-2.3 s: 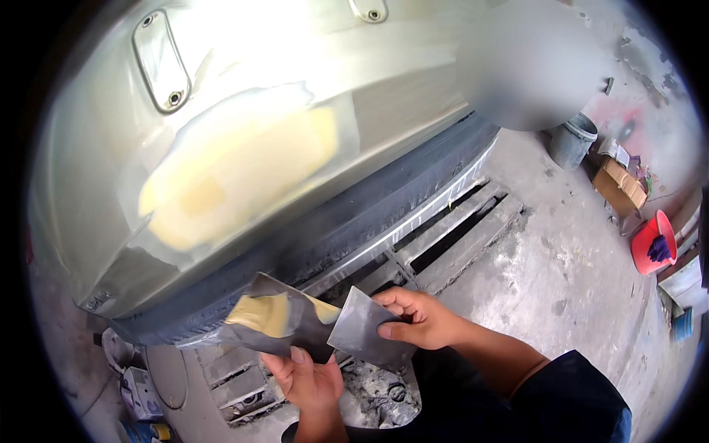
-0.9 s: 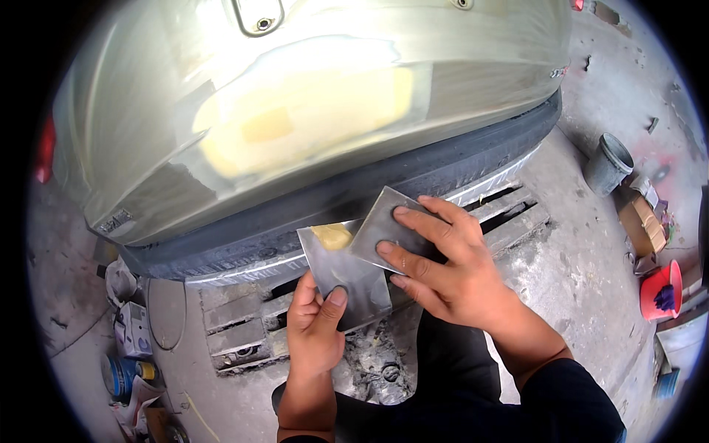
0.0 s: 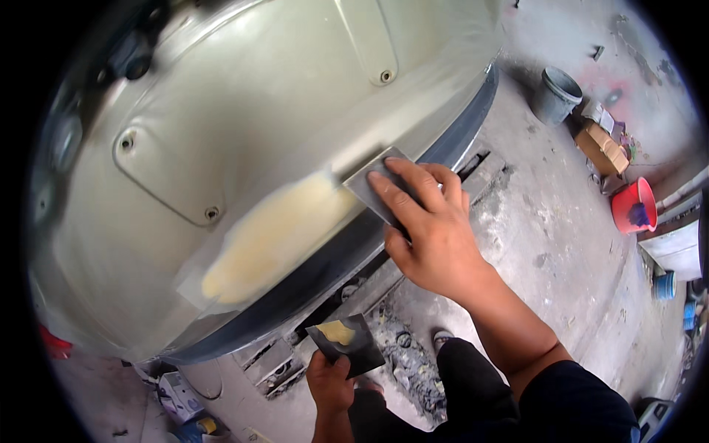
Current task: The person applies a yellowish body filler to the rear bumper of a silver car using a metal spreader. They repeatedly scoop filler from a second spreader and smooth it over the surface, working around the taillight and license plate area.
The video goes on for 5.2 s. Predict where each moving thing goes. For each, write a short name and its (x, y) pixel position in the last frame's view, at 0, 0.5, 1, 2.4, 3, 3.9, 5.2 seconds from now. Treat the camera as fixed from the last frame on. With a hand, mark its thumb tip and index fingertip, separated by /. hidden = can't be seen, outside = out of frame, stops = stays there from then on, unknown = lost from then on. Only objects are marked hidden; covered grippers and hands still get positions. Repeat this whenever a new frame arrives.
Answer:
small metal spreader: (385, 188) (368, 179) (364, 179) (312, 205) (294, 221) (284, 328) (252, 262)
wide metal spreader with yellow filler: (346, 346) (366, 374) (368, 382) (355, 394) (345, 401) (252, 345) (264, 392)
left hand: (344, 357)/(335, 339) (362, 387)/(354, 367) (363, 396)/(356, 375) (351, 405)/(347, 389) (339, 411)/(336, 396) (259, 374)/(243, 335) (268, 406)/(259, 390)
right hand: (401, 229)/(381, 180) (379, 219)/(355, 176) (372, 216)/(350, 178) (322, 249)/(296, 206) (302, 260)/(274, 222) (309, 372)/(272, 344) (261, 298)/(234, 264)

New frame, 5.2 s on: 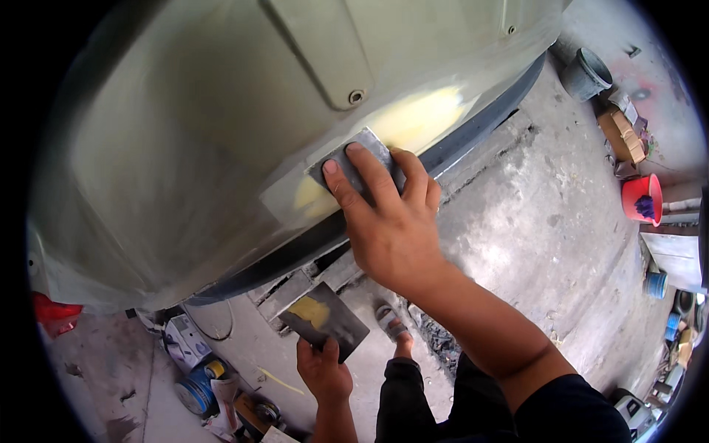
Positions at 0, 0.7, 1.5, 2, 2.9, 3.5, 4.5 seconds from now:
small metal spreader: (357, 168) (361, 156) (368, 158) (386, 147) (392, 282) (350, 174) (438, 121)
wide metal spreader with yellow filler: (325, 322) (327, 325) (333, 322) (338, 324) (304, 304) (302, 320) (318, 315)
left hand: (331, 338)/(317, 321) (334, 344)/(318, 324) (341, 342)/(323, 321) (343, 342)/(327, 322) (303, 329)/(276, 290) (307, 342)/(280, 310) (323, 338)/(297, 306)
right hand: (358, 209)/(338, 169) (365, 205)/(346, 155) (375, 204)/(351, 157) (391, 192)/(369, 148) (408, 313)/(383, 291) (357, 215)/(332, 172) (434, 169)/(424, 118)

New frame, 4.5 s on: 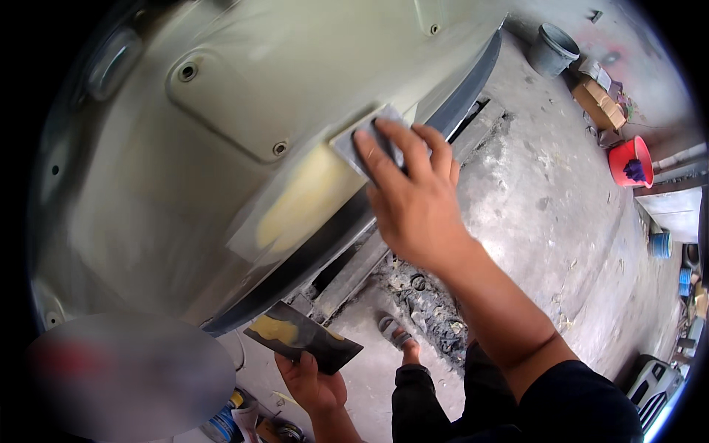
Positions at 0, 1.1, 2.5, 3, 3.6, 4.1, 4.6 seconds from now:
small metal spreader: (374, 144) (370, 161) (434, 233) (419, 114) (414, 127) (411, 124) (415, 134)
wide metal spreader with yellow filler: (302, 337) (316, 328) (342, 254) (365, 299) (373, 301) stops
left hand: (309, 357)/(283, 330) (324, 350)/(298, 324) (359, 283)/(328, 260) (376, 317)/(352, 301) (386, 318)/(360, 303) (384, 320)/(358, 303) (383, 319)/(351, 298)
right hand: (381, 190)/(358, 145) (384, 195)/(363, 152) (447, 264)/(429, 236) (425, 151)/(408, 113) (420, 162)/(403, 127) (417, 161)/(400, 124) (417, 173)/(403, 135)

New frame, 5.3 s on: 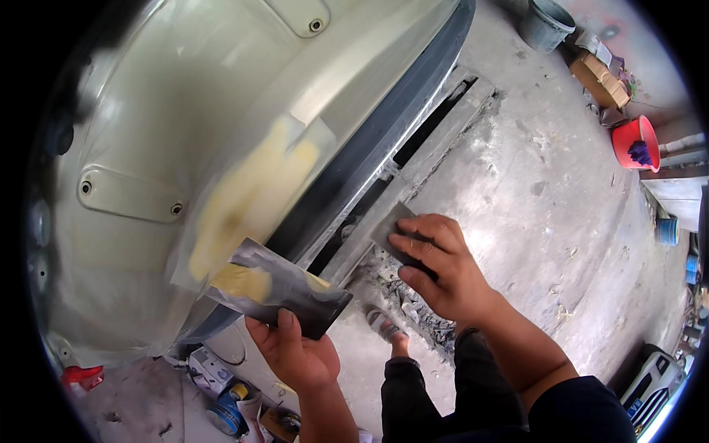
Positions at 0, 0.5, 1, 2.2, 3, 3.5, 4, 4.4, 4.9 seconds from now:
small metal spreader: (403, 236) (381, 225) (368, 219) (338, 128) (343, 206) (315, 157) (305, 175) (305, 182) (303, 120)
wide metal spreader with yellow filler: (279, 289) (278, 276) (262, 283) (292, 299) (272, 298) (282, 307) stops
left hand: (284, 317)/(254, 287) (291, 303)/(257, 274) (282, 304)/(243, 281) (299, 320)/(275, 301) (275, 324)/(246, 291) (287, 329)/(262, 300) (287, 331)/(263, 304) unknown
right hand: (405, 274)/(394, 241) (389, 265)/(377, 234) (380, 255)/(361, 230) (348, 170)/(321, 144) (364, 243)/(342, 215) (315, 202)/(297, 161) (310, 203)/(297, 164) (311, 216)/(299, 175) (320, 163)/(297, 121)

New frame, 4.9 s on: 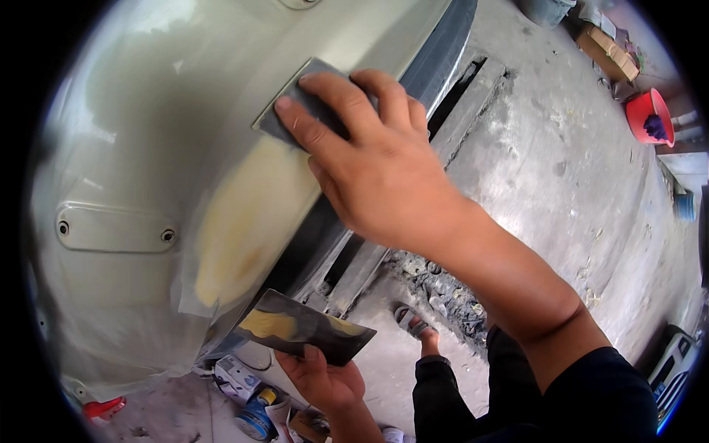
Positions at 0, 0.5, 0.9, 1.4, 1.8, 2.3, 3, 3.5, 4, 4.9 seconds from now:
small metal spreader: (307, 111) (361, 221) (439, 228) (428, 199) (446, 136) (407, 53) (392, 46) (387, 44) (398, 49) (438, 172)
wide metal spreader with yellow filler: (304, 328) (304, 319) (311, 290) (331, 251) (322, 247) (327, 232) (328, 234) (329, 234) (329, 235) (348, 225)
left hand: (310, 352)/(282, 323) (311, 345)/(281, 312) (319, 326)/(279, 287) (354, 278)/(299, 255) (337, 272)/(298, 258) (331, 249)/(308, 235) (333, 249)/(316, 237) (335, 249)/(316, 236) (335, 250)/(317, 238) (356, 243)/(338, 232)
right hand: (334, 162)/(299, 114) (385, 282)/(351, 235) (448, 274)/(435, 237) (446, 250)/(429, 219) (449, 171)/(445, 144) (418, 86)/(405, 57) (406, 76)/(387, 51) (405, 75)/(383, 49) (406, 83)/(391, 57) (459, 202)/(438, 176)

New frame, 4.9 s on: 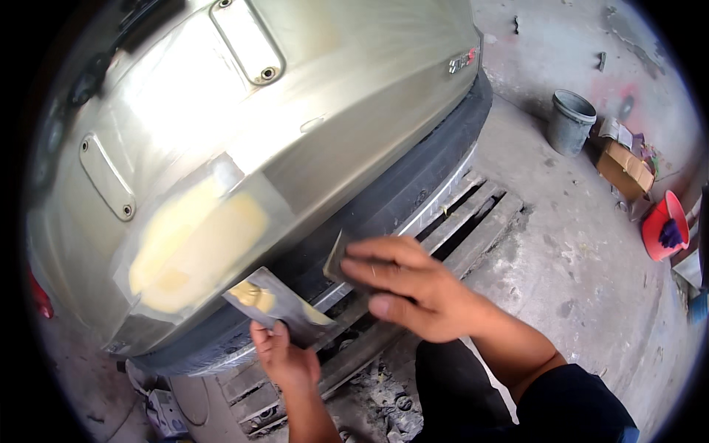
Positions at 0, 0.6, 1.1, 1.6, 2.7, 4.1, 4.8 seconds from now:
small metal spreader: (354, 264) (396, 298) (344, 365) (291, 405) (394, 337) (543, 42) outside
wide metal spreader with yellow filler: (279, 306) (309, 322) (334, 434) outside (368, 404) (456, 135) outside
left hand: (279, 325)/(268, 307) (302, 337)/(299, 309) outside/(330, 413) outside/(273, 426) (342, 403)/(363, 364) (418, 114)/(409, 110) outside
right hand: (376, 306)/(351, 267) (409, 336)/(387, 302) (353, 288)/(329, 309) (278, 180)/(305, 217) (387, 127)/(386, 114) (581, 47)/(513, 43) outside

